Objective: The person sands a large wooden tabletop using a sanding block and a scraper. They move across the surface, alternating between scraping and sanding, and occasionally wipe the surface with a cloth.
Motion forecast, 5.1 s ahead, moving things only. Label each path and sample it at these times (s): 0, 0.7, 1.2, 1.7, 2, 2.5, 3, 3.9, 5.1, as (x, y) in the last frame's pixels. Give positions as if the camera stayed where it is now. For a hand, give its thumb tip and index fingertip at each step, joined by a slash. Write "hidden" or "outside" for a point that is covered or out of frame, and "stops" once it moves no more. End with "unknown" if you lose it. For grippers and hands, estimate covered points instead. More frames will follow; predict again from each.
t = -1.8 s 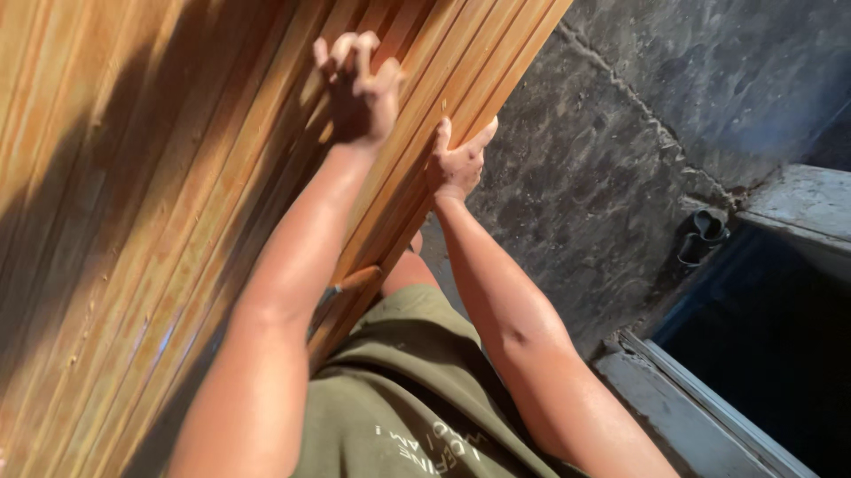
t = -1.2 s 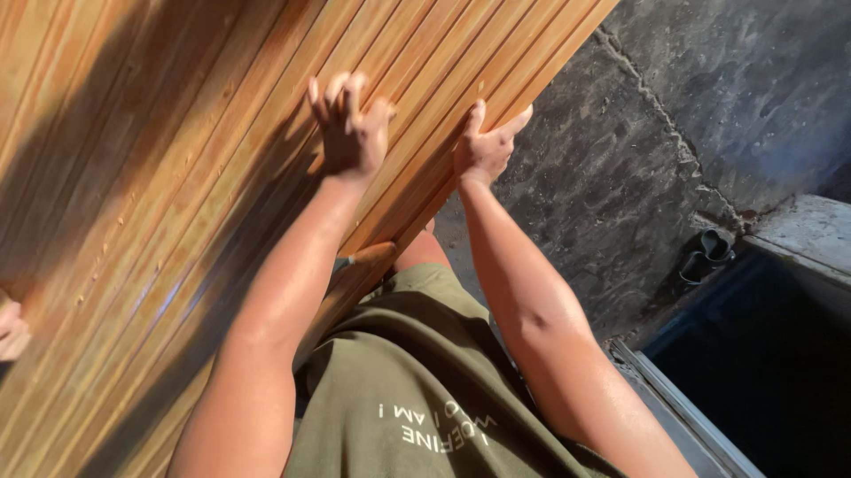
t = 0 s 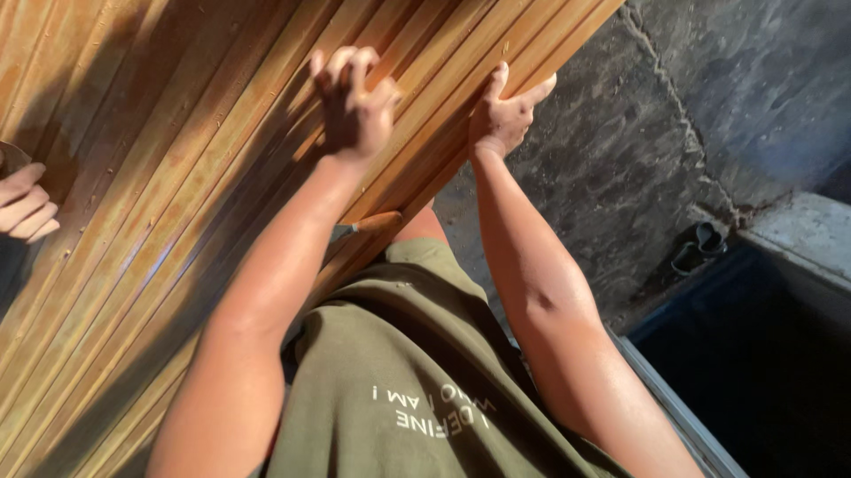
small brown sandpaper piece: (367, 80) (346, 119) (340, 116) (334, 114) (326, 134) (347, 99) (275, 193) (332, 93) hidden
left hand: (392, 100)/(383, 100) (379, 100)/(370, 110) (342, 155)/(331, 160) (357, 132)/(344, 140) (361, 139)/(349, 138) (379, 119)/(363, 120) (297, 184)/(285, 194) (348, 108)/(339, 112) (339, 112)/(337, 115)

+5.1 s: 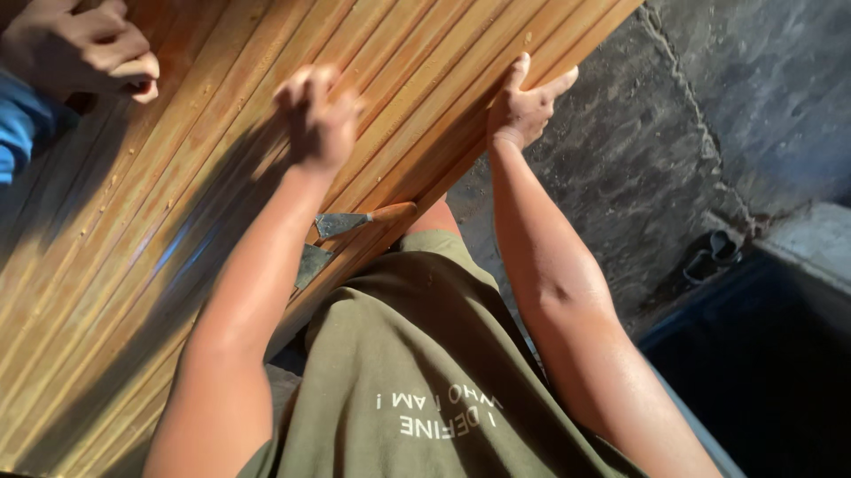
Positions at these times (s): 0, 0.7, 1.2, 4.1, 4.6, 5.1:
small brown sandpaper piece: hidden hidden (361, 76) hidden (367, 172) (421, 107)
left hand: (358, 101)/(356, 104) (394, 54)/(393, 55) (399, 63)/(392, 64) unknown
right hand: (527, 49)/(587, 61) (522, 51)/(585, 60) (518, 55)/(581, 63) (519, 48)/(586, 58) (492, 73)/(567, 40) (442, 124)/(426, 82)

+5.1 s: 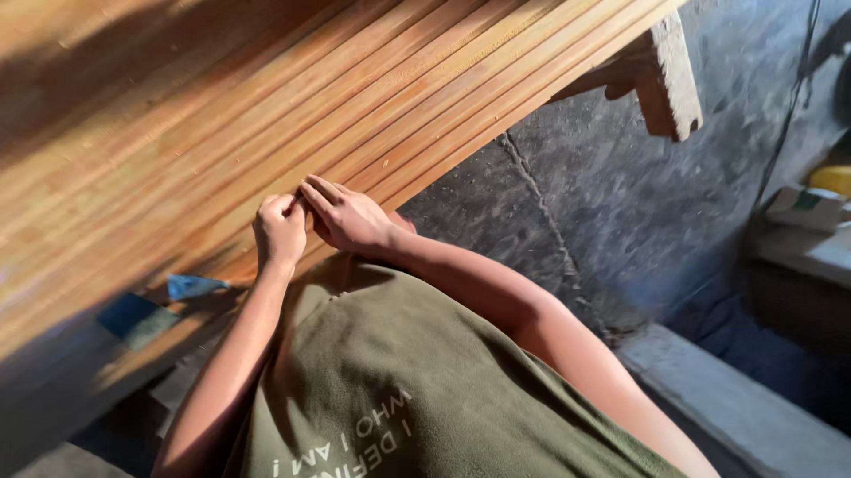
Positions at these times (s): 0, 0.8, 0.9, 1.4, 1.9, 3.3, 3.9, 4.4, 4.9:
small brown sandpaper piece: (300, 202) (291, 132) (256, 152) (213, 180) (203, 190) (230, 158) (190, 170) (207, 164) (286, 134)
left hand: (299, 197)/(296, 198) (187, 280)/(141, 312) (160, 295)/(115, 328) (55, 360)/(9, 398) (82, 347)/(37, 387) unknown
right hand: (315, 219)/(303, 184) (314, 149)/(278, 144) (282, 167)/(240, 167) (255, 231)/(197, 212) (250, 244)/(193, 219) (279, 220)/(228, 183) (244, 231)/(174, 195) (258, 229)/(199, 197) (301, 205)/(269, 157)

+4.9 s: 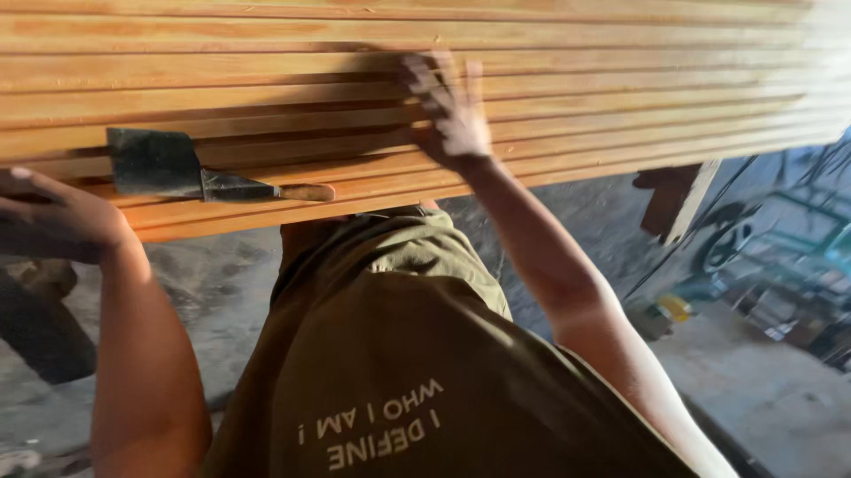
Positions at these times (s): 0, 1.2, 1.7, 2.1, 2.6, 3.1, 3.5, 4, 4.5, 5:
small brown sandpaper piece: (428, 64) (496, 112) (521, 114) (515, 128) (521, 149) (498, 131) (525, 125) (549, 135) (558, 131) (567, 128)
right hand: (390, 137)/(397, 74) (450, 126)/(502, 103) (463, 126)/(509, 109) (473, 120)/(525, 114) (465, 147)/(517, 139) (452, 152)/(496, 130) (481, 118)/(526, 116) (501, 113)/(548, 124) (522, 106)/(543, 125) (506, 108)/(553, 121)

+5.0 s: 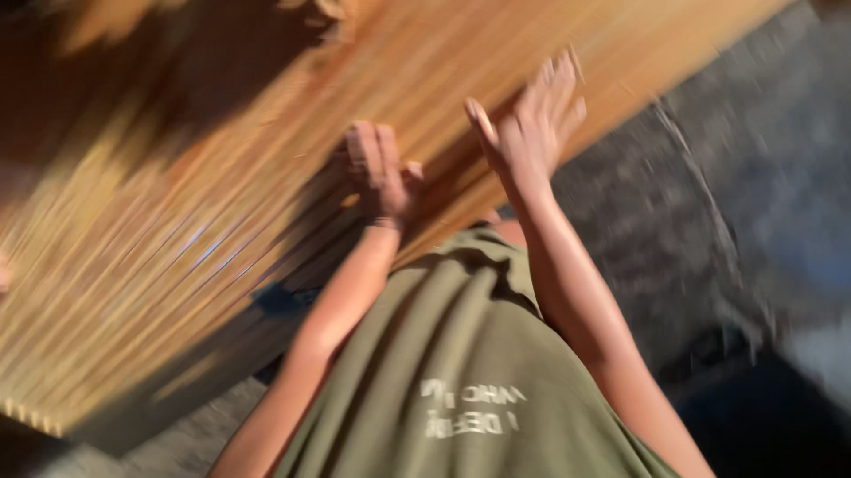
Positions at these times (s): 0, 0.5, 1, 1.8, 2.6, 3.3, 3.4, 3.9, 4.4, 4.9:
small brown sandpaper piece: (566, 66) (532, 87) (574, 68) (519, 80) (494, 115) (493, 119) (492, 123) (506, 113) (510, 121) (400, 166)
left hand: (416, 159)/(381, 124) (416, 145)/(384, 110) (417, 155)/(387, 118) (127, 247)/(72, 291) (355, 189)/(299, 157) (392, 206)/(345, 159) (391, 206)/(343, 158) (393, 214)/(343, 165) (394, 209)/(348, 160) (414, 194)/(360, 159)
right hand: (474, 107)/(551, 69) (473, 109)/(546, 64) (482, 112)/(564, 68) (460, 92)/(535, 31) (449, 119)/(512, 62) (444, 129)/(506, 70) (443, 129)/(506, 72) (450, 132)/(511, 80) (458, 154)/(502, 102) (427, 183)/(396, 168)

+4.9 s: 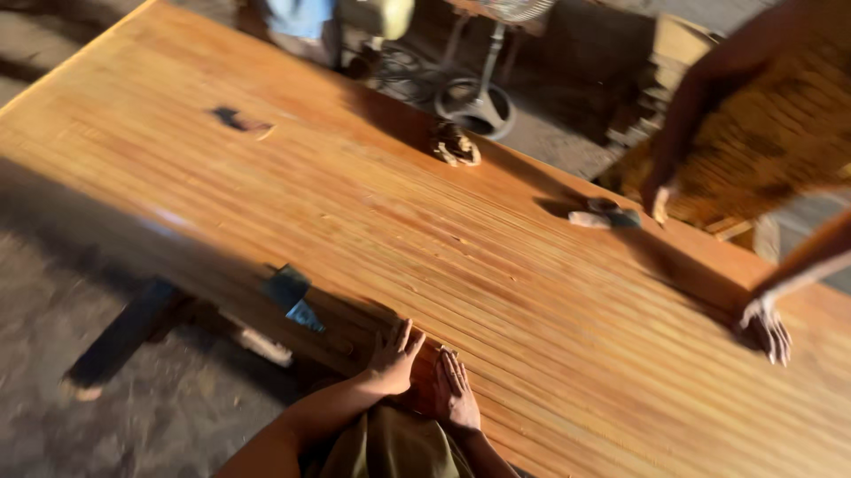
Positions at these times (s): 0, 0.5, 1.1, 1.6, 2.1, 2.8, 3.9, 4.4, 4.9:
small brown sandpaper piece: (447, 355) (447, 350) (441, 349) (442, 343) (429, 343) hidden (390, 342) stops
narrow scraper with wooden handle: (319, 328) (319, 328) (314, 329) (317, 312) (320, 314) (399, 347) (536, 459) (568, 476) (546, 452)
left hand: (410, 379)/(425, 327) (395, 389)/(405, 341) (342, 333)/(306, 305) (338, 322)/(313, 288) (335, 306)/(317, 291) (419, 348)/(416, 337) (522, 452)/(526, 422) (547, 435)/(548, 383) (519, 448)/(531, 437)
right hand: (434, 382)/(438, 354) (423, 374)/(432, 344) (424, 373)/(429, 346) (432, 373)/(436, 345) (422, 355)/(440, 333) (396, 396)/(423, 385) (528, 470)/(547, 446) outside/(579, 469) (541, 466)/(555, 445)

